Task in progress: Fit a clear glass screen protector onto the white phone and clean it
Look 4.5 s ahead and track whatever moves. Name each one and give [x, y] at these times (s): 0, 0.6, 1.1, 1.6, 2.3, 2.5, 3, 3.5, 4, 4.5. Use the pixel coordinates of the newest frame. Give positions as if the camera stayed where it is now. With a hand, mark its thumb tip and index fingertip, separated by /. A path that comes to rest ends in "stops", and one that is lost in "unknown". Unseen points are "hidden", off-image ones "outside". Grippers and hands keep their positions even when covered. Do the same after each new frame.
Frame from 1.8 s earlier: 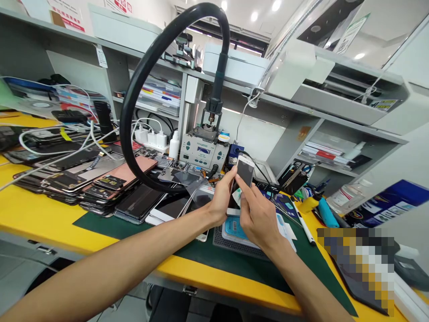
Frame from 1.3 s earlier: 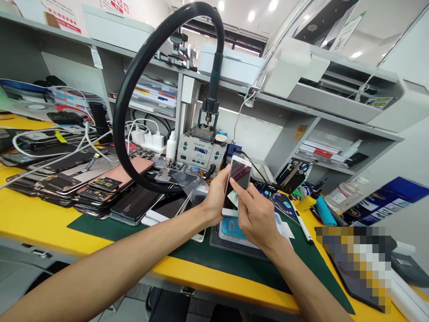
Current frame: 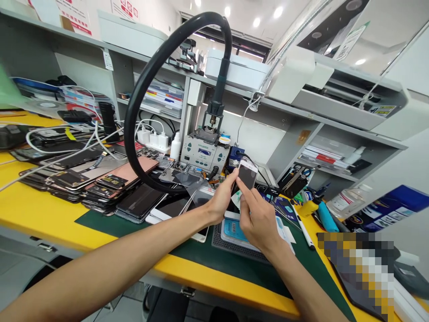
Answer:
left hand: [239, 168]/[252, 174] [240, 170]/[253, 176] [237, 169]/[252, 179] stops
right hand: [245, 200]/[237, 180] [245, 199]/[237, 179] [244, 200]/[234, 183] [243, 201]/[232, 186] stops

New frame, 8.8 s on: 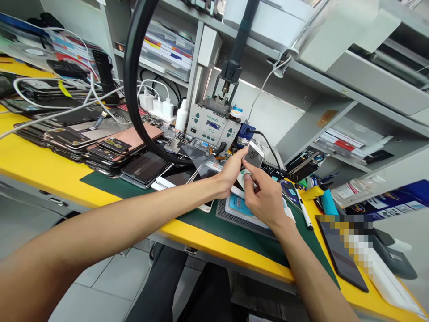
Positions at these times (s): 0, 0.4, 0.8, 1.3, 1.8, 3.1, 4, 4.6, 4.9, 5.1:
white smartphone: [250, 164] [250, 164] [250, 164] [249, 165] [247, 165] [241, 145] [243, 156] [253, 178] [253, 181] [257, 188]
small white and green cleaning wipe: [243, 177] [243, 178] [243, 177] [242, 177] [240, 175] [242, 176] [260, 173] [274, 167] stops
left hand: [252, 146]/[257, 154] [252, 147]/[255, 154] [250, 147]/[254, 158] [251, 146]/[262, 156] [248, 146]/[262, 153] [237, 130]/[255, 136] [243, 139]/[259, 149] [259, 158]/[272, 172] [261, 162]/[275, 180] [266, 168]/[279, 188]
right hand: [248, 177]/[242, 161] [247, 178]/[242, 161] [248, 178]/[241, 161] [248, 178]/[241, 162] [247, 177]/[241, 162] [245, 177]/[245, 179] [260, 165]/[263, 171] [279, 159]/[274, 162] [277, 160]/[270, 165] [277, 160]/[268, 168]

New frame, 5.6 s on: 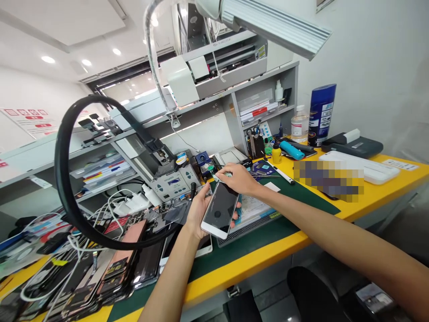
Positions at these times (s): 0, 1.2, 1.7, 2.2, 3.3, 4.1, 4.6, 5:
white smartphone: [221, 208] [213, 206] [207, 192] [200, 198] hidden [190, 196] [193, 193] [195, 192]
small white and green cleaning wipe: [220, 176] [206, 197] [197, 226] [199, 217] [199, 217] [203, 211] [207, 206] [207, 208]
left hand: [212, 184]/[235, 191] [197, 179]/[223, 182] [189, 181]/[210, 178] [185, 184]/[198, 186] unknown
right hand: [218, 174]/[217, 178] [205, 192]/[204, 195] [193, 222]/[202, 234] [198, 219]/[209, 230] [195, 216]/[203, 207] [201, 214]/[211, 211] [205, 208]/[212, 205] [203, 214]/[209, 204]

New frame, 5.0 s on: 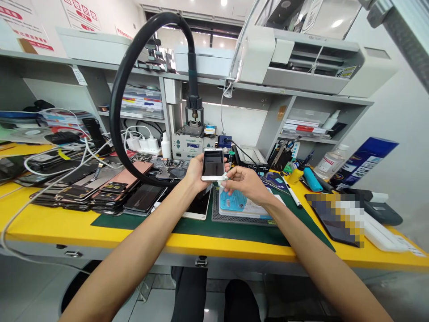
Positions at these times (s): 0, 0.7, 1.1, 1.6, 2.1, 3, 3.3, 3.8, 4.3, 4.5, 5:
left hand: [208, 154]/[224, 155] [212, 155]/[226, 156] [216, 156]/[229, 156] stops
right hand: [221, 185]/[226, 180] [224, 177]/[227, 175] stops

